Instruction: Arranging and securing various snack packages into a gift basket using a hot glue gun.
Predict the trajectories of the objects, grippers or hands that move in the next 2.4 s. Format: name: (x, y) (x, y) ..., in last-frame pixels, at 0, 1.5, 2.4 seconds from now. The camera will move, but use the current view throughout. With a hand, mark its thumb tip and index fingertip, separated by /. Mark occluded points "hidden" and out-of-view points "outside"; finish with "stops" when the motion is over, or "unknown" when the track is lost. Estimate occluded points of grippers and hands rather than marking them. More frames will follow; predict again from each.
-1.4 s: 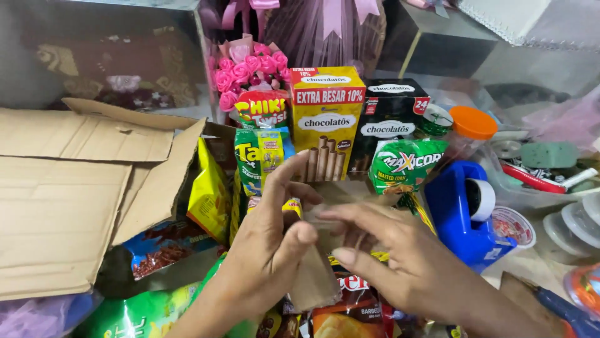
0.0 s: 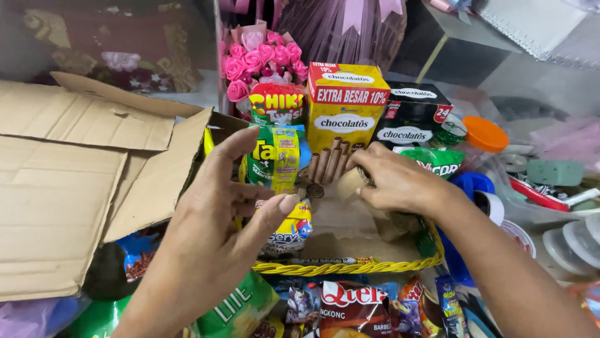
right hand: (361, 192)/(352, 172) (361, 207)/(347, 190) (361, 209)/(342, 188)

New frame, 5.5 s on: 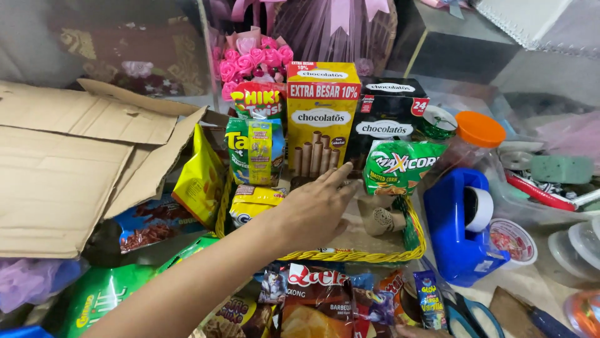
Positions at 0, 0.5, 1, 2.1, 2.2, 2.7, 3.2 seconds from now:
green Chitato Lite chip bag: (192, 255) (192, 255) (192, 255) (258, 305) (264, 301) (338, 302) (344, 244)
left hand: (344, 226)/(353, 187) (273, 315)/(285, 252) (238, 323)/(253, 261) (262, 315)/(246, 232) (281, 319)/(245, 230) outside/(301, 253) (324, 265)/(311, 201)

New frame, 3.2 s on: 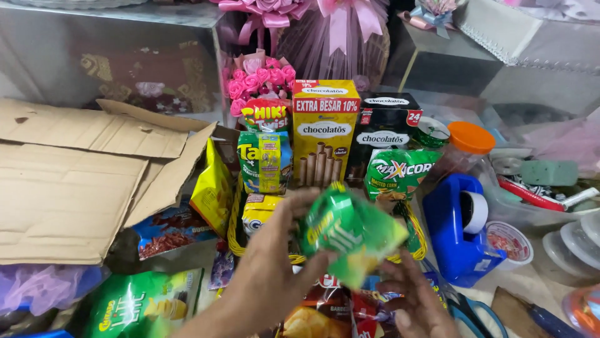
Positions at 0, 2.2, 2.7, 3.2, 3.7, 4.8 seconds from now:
green Chitato Lite chip bag: (351, 233) (357, 177) (358, 176) (354, 175) (351, 173) (347, 172)
left hand: (332, 256)/(319, 198) (351, 178)/(358, 151) (351, 172)/(352, 153) (346, 178)/(344, 159) (322, 185)/(343, 157) (249, 159)/(266, 136)
right hand: (398, 311)/(405, 254) (396, 337)/(386, 307) (460, 287)/(435, 239) (478, 238)/(469, 190) (366, 190)/(359, 164) (356, 181)/(351, 158)

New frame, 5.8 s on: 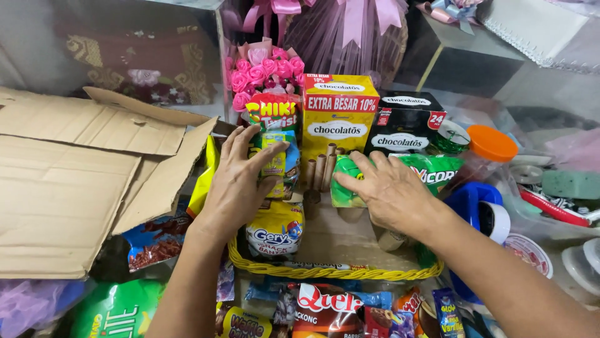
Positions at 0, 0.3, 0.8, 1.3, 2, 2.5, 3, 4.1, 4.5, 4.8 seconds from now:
green Chitato Lite chip bag: (354, 182) (354, 183) (351, 185) (357, 182) (357, 182) (358, 198) (346, 183) (341, 195) stops
strip of clear tape: hidden hidden hidden hidden hidden hidden hidden (506, 246) (509, 253) (512, 268)
left hand: (274, 180)/(285, 142) (275, 179)/(281, 134) (253, 159)/(258, 125) (307, 188)/(320, 169) (298, 188)/(309, 164) (352, 226)/(350, 152) (327, 174)/(321, 168) (324, 184)/(301, 174) (328, 185)/(305, 171) (330, 186)/(306, 172)
right hand: (359, 190)/(336, 175) (361, 197)/(338, 177) (366, 194)/(331, 171) (364, 199)/(347, 156) (371, 195)/(352, 160) (382, 217)/(357, 166) (467, 254)/(456, 194) (505, 254)/(505, 260) (517, 254)/(513, 262) (520, 277)/(516, 280)

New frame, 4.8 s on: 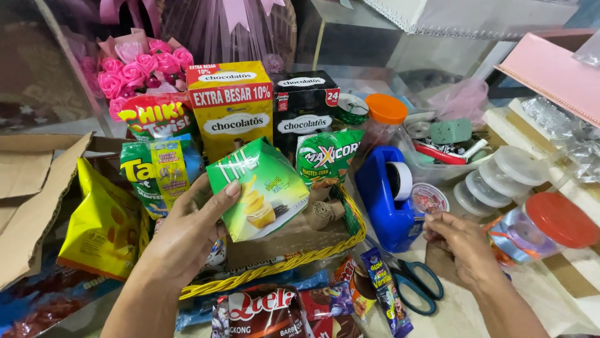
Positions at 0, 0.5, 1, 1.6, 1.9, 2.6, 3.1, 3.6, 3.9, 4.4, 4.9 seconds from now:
green Chitato Lite chip bag: (257, 190) (257, 190) (257, 189) (268, 182) (259, 179) (268, 179) stops
strip of clear tape: (419, 214) (422, 218) (421, 219) (334, 247) (279, 221) (282, 200) (294, 192) (295, 196) (288, 203) (291, 197) (299, 189)
left hand: (233, 186)/(212, 174) (232, 187)/(212, 174) (231, 186)/(214, 173) (237, 179)/(220, 185) (235, 173)/(256, 178) (244, 178)/(268, 182) (248, 179)/(268, 183) (248, 179)/(265, 186) (241, 176)/(263, 182) (246, 179)/(267, 182) (250, 181)/(256, 178)
right hand: (425, 220)/(423, 223) (416, 227)/(418, 234) (417, 230)/(421, 244) (347, 253)/(333, 255) (305, 221)/(287, 219) (296, 207)/(289, 187) (300, 206)/(301, 173) (312, 203)/(305, 181) (308, 209)/(299, 194) (303, 197)/(300, 180) (310, 193)/(308, 170)

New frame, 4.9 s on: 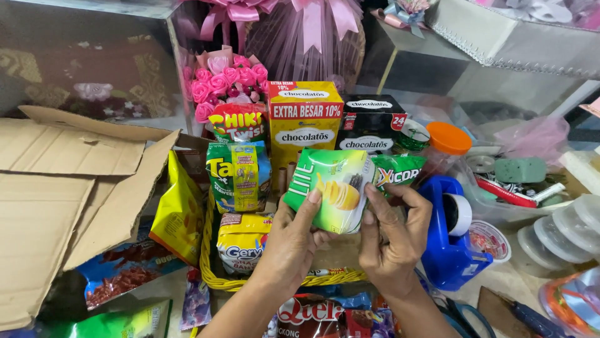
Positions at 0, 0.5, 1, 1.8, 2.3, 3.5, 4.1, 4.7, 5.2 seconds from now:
blue hot glue gun: (536, 322) (536, 322) (536, 322) (536, 322) (536, 322) (536, 322) (536, 322) (536, 322) outside
green Chitato Lite chip bag: (329, 191) (337, 192) (331, 200) (329, 199) (323, 198) (336, 207) (348, 215) (333, 201) (298, 176)
strip of clear tape: (362, 206) (369, 207) (363, 218) (353, 219) (336, 214) hidden hidden hidden hidden
left hand: (317, 191)/(317, 189) (317, 193)/(327, 195) (348, 226)/(300, 167) (347, 229)/(300, 172) (337, 218)/(291, 167) (345, 235)/(303, 173) (361, 254)/(320, 168) (332, 228)/(317, 175) (297, 195)/(286, 165)
right hand: (372, 211)/(373, 188) (376, 214)/(376, 192) (370, 221)/(362, 204) (364, 220)/(352, 207) (349, 223)/(338, 206) (357, 220)/(367, 175) (367, 233)/(376, 196) (543, 306)/(550, 290) outside

